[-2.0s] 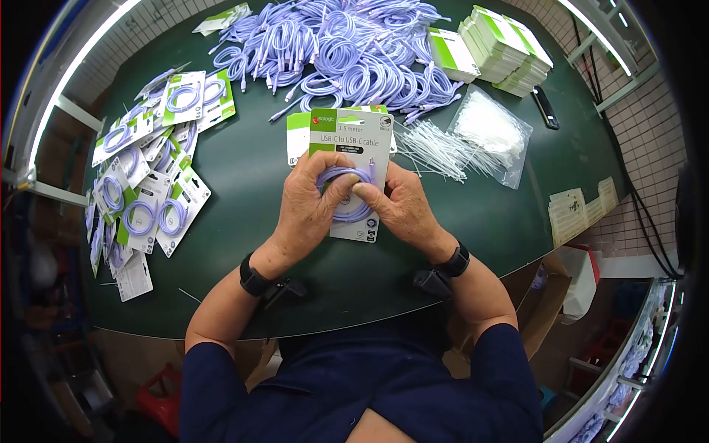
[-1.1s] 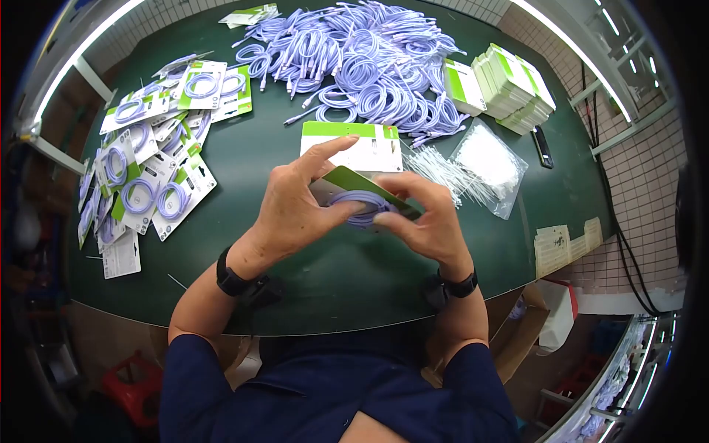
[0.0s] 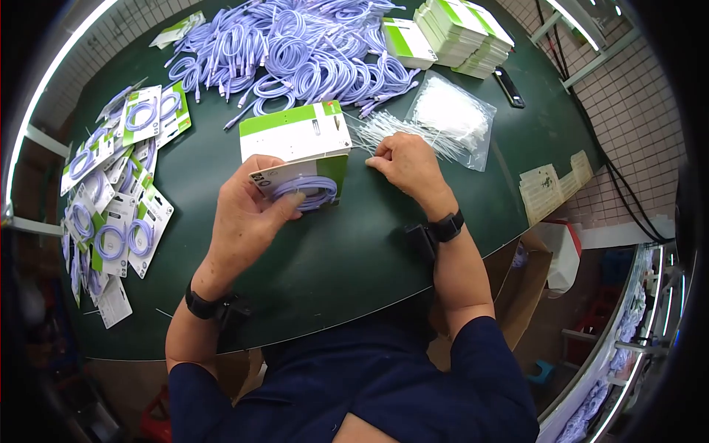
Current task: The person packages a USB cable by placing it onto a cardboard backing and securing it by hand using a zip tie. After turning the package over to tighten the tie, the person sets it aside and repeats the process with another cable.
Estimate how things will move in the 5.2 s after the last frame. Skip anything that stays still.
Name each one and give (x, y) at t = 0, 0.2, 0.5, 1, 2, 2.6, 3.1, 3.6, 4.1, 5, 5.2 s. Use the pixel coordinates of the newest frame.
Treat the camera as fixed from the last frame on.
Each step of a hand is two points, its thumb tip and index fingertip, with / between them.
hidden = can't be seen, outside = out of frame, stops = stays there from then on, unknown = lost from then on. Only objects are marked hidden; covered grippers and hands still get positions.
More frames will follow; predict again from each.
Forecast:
green and white card with coiled purple cable: (301, 183) (305, 189) (306, 195) (312, 200) (299, 169) (294, 165) (279, 159) (288, 160) (284, 164) (283, 165) (280, 170)
white zip tie: hidden hidden hidden hidden (408, 111) (376, 176) (362, 158) (373, 154) (371, 178) (344, 201) (331, 200)
left hand: (298, 195)/(293, 165) (304, 210)/(302, 172) (307, 217)/(310, 185) (304, 204)/(321, 193) (311, 204)/(308, 176) (309, 196)/(307, 181) (298, 192)/(285, 177) (303, 194)/(293, 178) (302, 195)/(286, 183) (308, 201)/(289, 190) (306, 202)/(291, 194)
right hand: (374, 160)/(381, 156) (368, 158)/(377, 154) (368, 151)/(377, 150) (373, 148)/(380, 148) (401, 116)/(407, 107) (365, 142)/(361, 140) (344, 169)/(337, 157) (346, 165)/(338, 159) (338, 176)/(342, 168) (319, 195)/(322, 187) (316, 199)/(316, 192)

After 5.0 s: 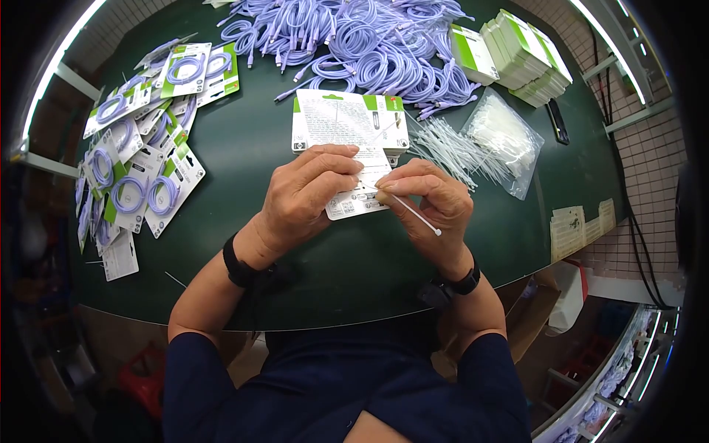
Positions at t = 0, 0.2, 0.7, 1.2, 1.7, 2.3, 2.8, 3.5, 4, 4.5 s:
green and white card with coiled purple cable: (346, 154) (342, 158) (388, 249) (356, 203) (360, 203) (308, 219) (202, 300) (202, 281) (357, 178) (362, 168)
white zip tie: (405, 206) (391, 201) (422, 208) (367, 118) (361, 185) hidden hidden hidden (381, 212) (381, 206)
left hand: (363, 197)/(349, 182) (362, 198)/(350, 187) (391, 246)/(385, 240) (340, 154)/(353, 156) (346, 160)/(356, 155) (302, 189)/(285, 170) (173, 270)/(166, 258) (177, 264)/(174, 241) (349, 169)/(343, 127) (357, 153)/(356, 121)
right hand: (379, 194)/(387, 188) (374, 197)/(378, 190) (398, 239)/(397, 229) (418, 176)/(429, 163) (369, 193)/(368, 190) (344, 212)/(343, 220) (206, 321)/(192, 300) (226, 286)/(210, 296) (375, 223)/(385, 224) (372, 207)/(382, 202)

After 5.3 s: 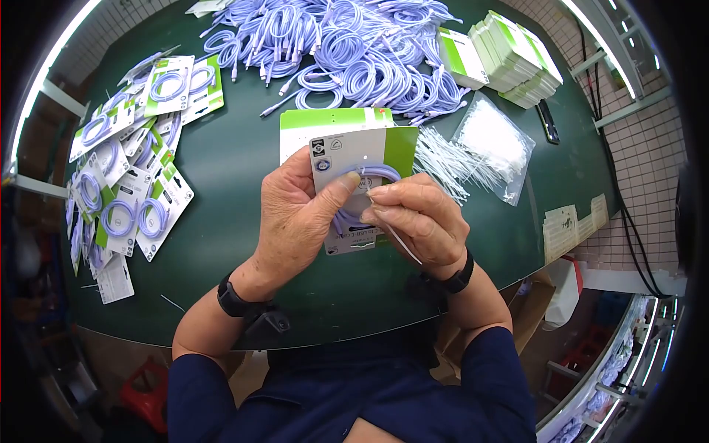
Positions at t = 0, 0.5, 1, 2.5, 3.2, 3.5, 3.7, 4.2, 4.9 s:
green and white card with coiled purple cable: (359, 189) (374, 209) (368, 208) (366, 206) (370, 205) (360, 218) (350, 214) (393, 226) (434, 253)
white zip tie: (383, 220) (408, 192) (376, 190) (377, 203) (378, 202) hidden hidden hidden hidden
left hand: (352, 177)/(356, 145) (367, 191)/(371, 162) (364, 187)/(368, 160) (363, 186)/(365, 160) (364, 189)/(366, 163) (355, 189)/(353, 164) (345, 178)/(346, 152) (411, 193)/(413, 164) (448, 237)/(447, 219)
right hand: (365, 216)/(377, 210) (394, 198)/(413, 191) (392, 192)/(387, 186) (380, 204)/(385, 201) (380, 189)/(384, 186) (395, 197)/(397, 190) (383, 200)/(390, 193) (466, 247)/(471, 235) (516, 291)/(507, 275)

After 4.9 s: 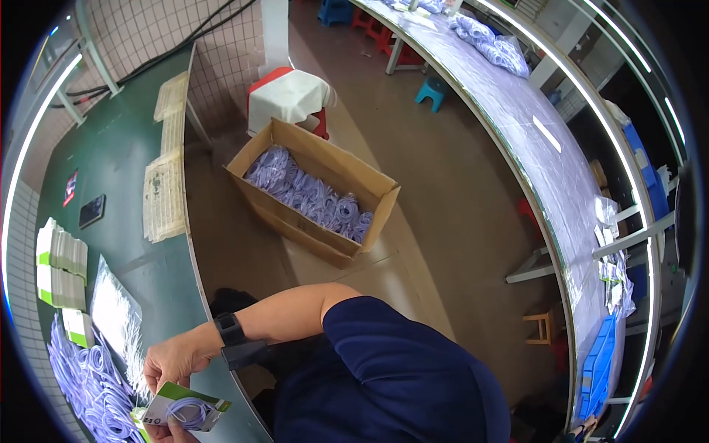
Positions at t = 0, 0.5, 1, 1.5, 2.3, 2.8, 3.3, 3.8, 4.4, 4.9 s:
green and white card with coiled purple cable: (186, 411) (183, 403) (180, 406) (180, 418) outside outside outside outside outside outside
left hand: (169, 412)/(161, 409) (166, 405)/(159, 401) (163, 405)/(157, 402) (155, 409)/(154, 411) outside outside outside outside outside outside
right hand: (161, 402)/(160, 395) (160, 394)/(159, 388) (148, 377)/(150, 372) (136, 386)/(141, 383) outside outside outside outside outside outside

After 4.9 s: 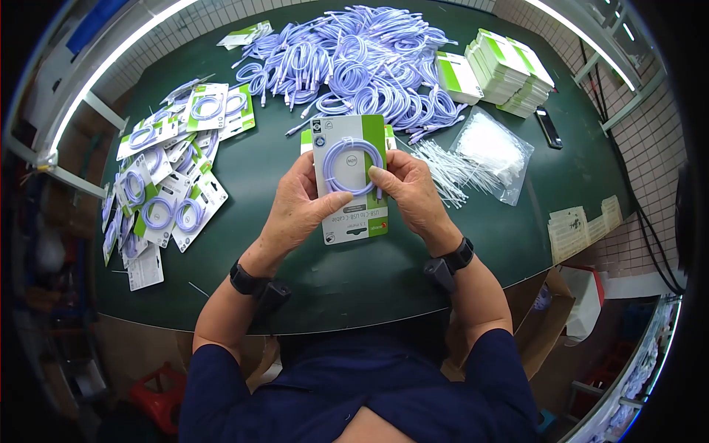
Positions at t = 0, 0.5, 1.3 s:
green and white card with coiled purple cable: (351, 178) (346, 180) (166, 113)
left hand: (348, 190)/(344, 158) (340, 198)/(338, 172) (154, 109)/(140, 98)
right hand: (370, 171)/(365, 166) (363, 186)/(356, 173) (358, 189)/(353, 186)

